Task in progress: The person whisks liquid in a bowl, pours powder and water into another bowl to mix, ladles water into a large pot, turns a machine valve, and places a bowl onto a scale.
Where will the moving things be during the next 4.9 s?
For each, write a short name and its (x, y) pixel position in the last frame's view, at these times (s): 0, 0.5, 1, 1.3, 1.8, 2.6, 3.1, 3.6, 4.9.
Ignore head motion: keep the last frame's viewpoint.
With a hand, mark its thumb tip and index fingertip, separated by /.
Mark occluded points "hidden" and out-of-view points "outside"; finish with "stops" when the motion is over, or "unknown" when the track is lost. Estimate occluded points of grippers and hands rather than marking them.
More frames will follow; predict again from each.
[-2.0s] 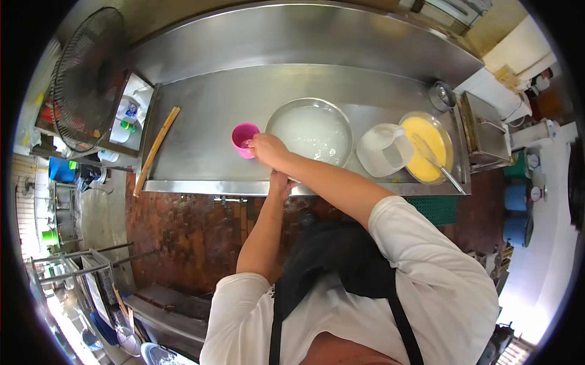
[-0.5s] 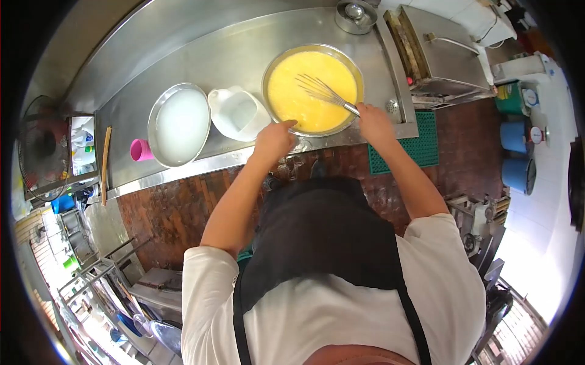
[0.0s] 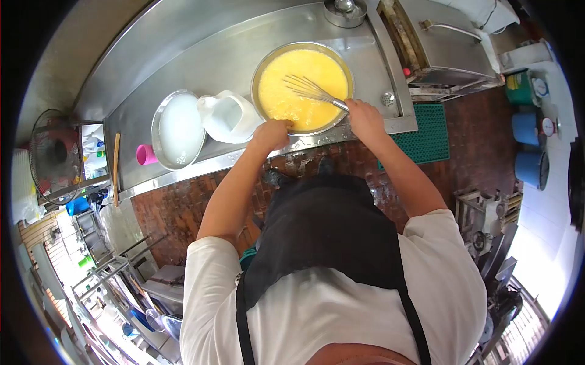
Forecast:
metal whisk: (318, 93) (317, 92) (317, 92) (316, 91) (315, 90) (318, 95) (312, 98) (307, 112) (290, 114)
left hand: (282, 136)/(290, 125) (276, 137)/(280, 124) (280, 140)/(285, 129) (280, 134)/(284, 121) (284, 144)/(288, 127) (244, 168)/(248, 171) (230, 249)/(223, 248) (219, 223)/(209, 219) (218, 142)/(207, 140)
right hand: (354, 112)/(351, 105) (354, 110)/(350, 104) (354, 110)/(349, 103) (353, 111)/(349, 103) (353, 110)/(349, 102) (350, 115)/(349, 105) (344, 116)/(343, 109) (337, 125)/(337, 117) (322, 117)/(322, 107)

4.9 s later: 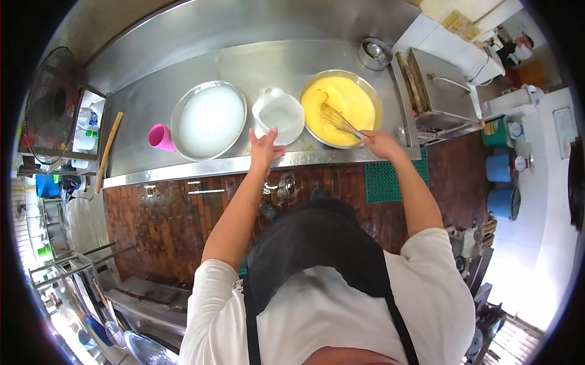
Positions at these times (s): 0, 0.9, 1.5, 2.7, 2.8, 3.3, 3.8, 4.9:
metal whisk: (344, 124) (349, 120) (355, 121) (350, 131) (351, 124) (368, 113) (327, 113) (252, 115)
white plastic jug: (278, 116) (279, 78) (282, 71) stops
steel bowl of white liquid: (208, 120) (208, 120) (209, 120) (236, 123) stops
left hand: (274, 132)/(251, 132) (268, 79)/(245, 83) (238, 137)/(237, 133) (274, 133)/(273, 133) (273, 134)/(271, 131) (241, 147)/(228, 133) (221, 160)/(205, 149) (220, 170)/(203, 155)
right hand: (367, 133)/(365, 125) (368, 132)/(368, 126) (371, 139)/(369, 130) (371, 144)/(370, 139) (374, 144)/(373, 135) (395, 141)/(399, 136) (346, 139)/(346, 130) (267, 125)/(272, 126)

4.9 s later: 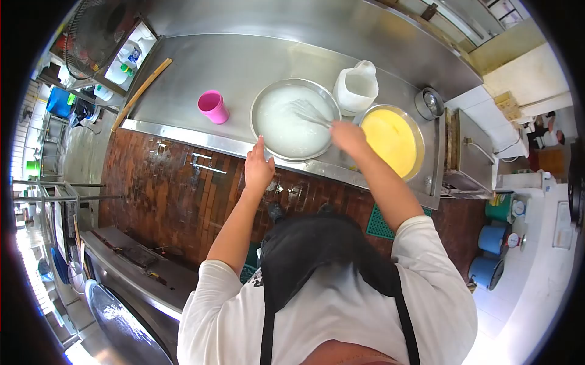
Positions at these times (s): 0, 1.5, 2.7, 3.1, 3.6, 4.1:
metal whisk: (318, 119) (311, 142) (317, 143) stops
left hand: (271, 159)/(260, 137) (272, 164)/(261, 140) (275, 164)/(263, 140) (342, 132)/(338, 113) (461, 220)/(462, 214) (480, 197)/(477, 198)
right hand: (335, 135)/(337, 137) (329, 152)/(329, 154) (385, 148)/(386, 141) (384, 222)/(385, 219) (384, 303)/(381, 304) (423, 290)/(423, 289)

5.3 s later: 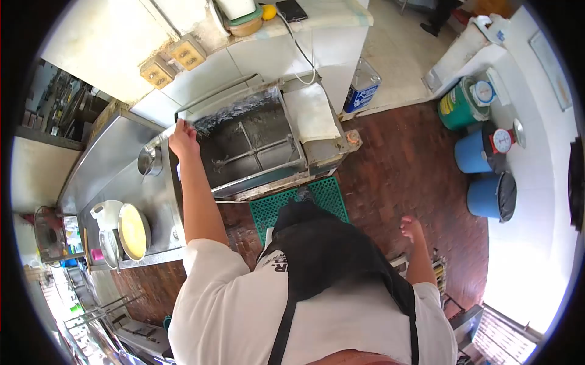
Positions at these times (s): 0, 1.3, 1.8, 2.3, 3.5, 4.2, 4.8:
steel mixer lid with handle: (224, 97) (210, 91) (210, 91) (210, 91) hidden hidden hidden
white cloth: (311, 112) (330, 124) (370, 113) (319, 102) hidden hidden hidden
left hand: (179, 120)/(183, 123) (327, 112)/(330, 110) (378, 127)/(379, 110) (292, 165)/(275, 147) (268, 349)/(269, 352) outside outside
right hand: (403, 221)/(401, 217) (332, 116)/(334, 103) (375, 96)/(373, 94) (333, 110)/(327, 90) (229, 254)/(230, 254) (169, 327)/(169, 325) (178, 353)/(180, 354)

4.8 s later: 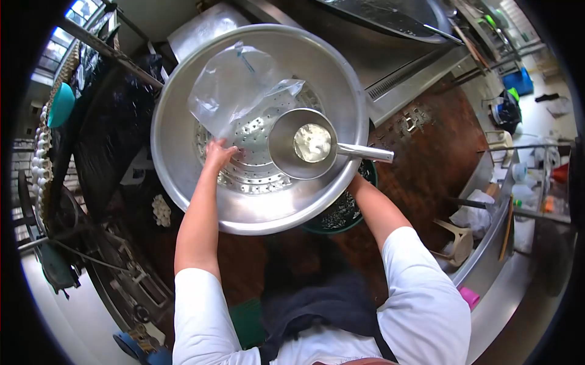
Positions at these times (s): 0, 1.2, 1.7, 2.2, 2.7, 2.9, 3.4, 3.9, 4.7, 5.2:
clear plastic bag: (236, 89) (167, 331) (126, 176) (266, 150) (273, 144) stops
steel ladle: (305, 144) (305, 144) (305, 144) (305, 144) (333, 134) (314, 129) (349, 103) (371, 236) (346, 184) (403, 164)
left hand: (233, 147)/(225, 140) (191, 327)/(180, 329) (214, 143)/(192, 124) (324, 155)/(292, 153) (369, 141)/(338, 149) (351, 129)/(324, 136) (406, 150)/(391, 158) (409, 218)/(405, 224) (380, 190)/(374, 192) (442, 174)/(432, 177)
right hand: (330, 160)/(327, 151) (329, 148)/(331, 145) (380, 199)/(382, 199) (441, 257)/(439, 258) (469, 182)/(467, 180) (469, 171)/(467, 171) (479, 154)/(479, 157) (476, 115)/(474, 115) (491, 132)/(490, 132) (484, 121)/(483, 122)

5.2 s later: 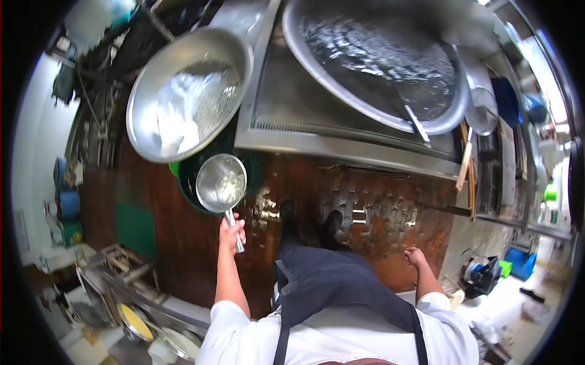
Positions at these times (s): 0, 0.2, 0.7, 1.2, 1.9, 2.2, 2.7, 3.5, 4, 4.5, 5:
steel ladle: (221, 183) (229, 166) (327, 57) outside (171, 111) (182, 203) (213, 186) (218, 183) (302, 91) (359, 29) (377, 6)
left hand: (243, 221)/(236, 216) (251, 220)/(243, 209) (328, 107)/(320, 105) (350, 35)/(342, 31) (229, 156)/(208, 152) (208, 216)/(201, 220) (215, 201)/(216, 203) (231, 226)/(226, 218) (292, 154)/(284, 142) (347, 59)/(340, 58) (351, 32)/(348, 25)
right hand: (404, 251)/(404, 251) (406, 248)/(406, 249) (410, 257)/(408, 257) (410, 267)/(409, 268) (405, 255)/(404, 255) (410, 239)/(408, 237) (406, 256)/(406, 256) (394, 274)/(393, 273) (390, 290)/(390, 288) (378, 309)/(378, 308) (369, 290)/(369, 288)

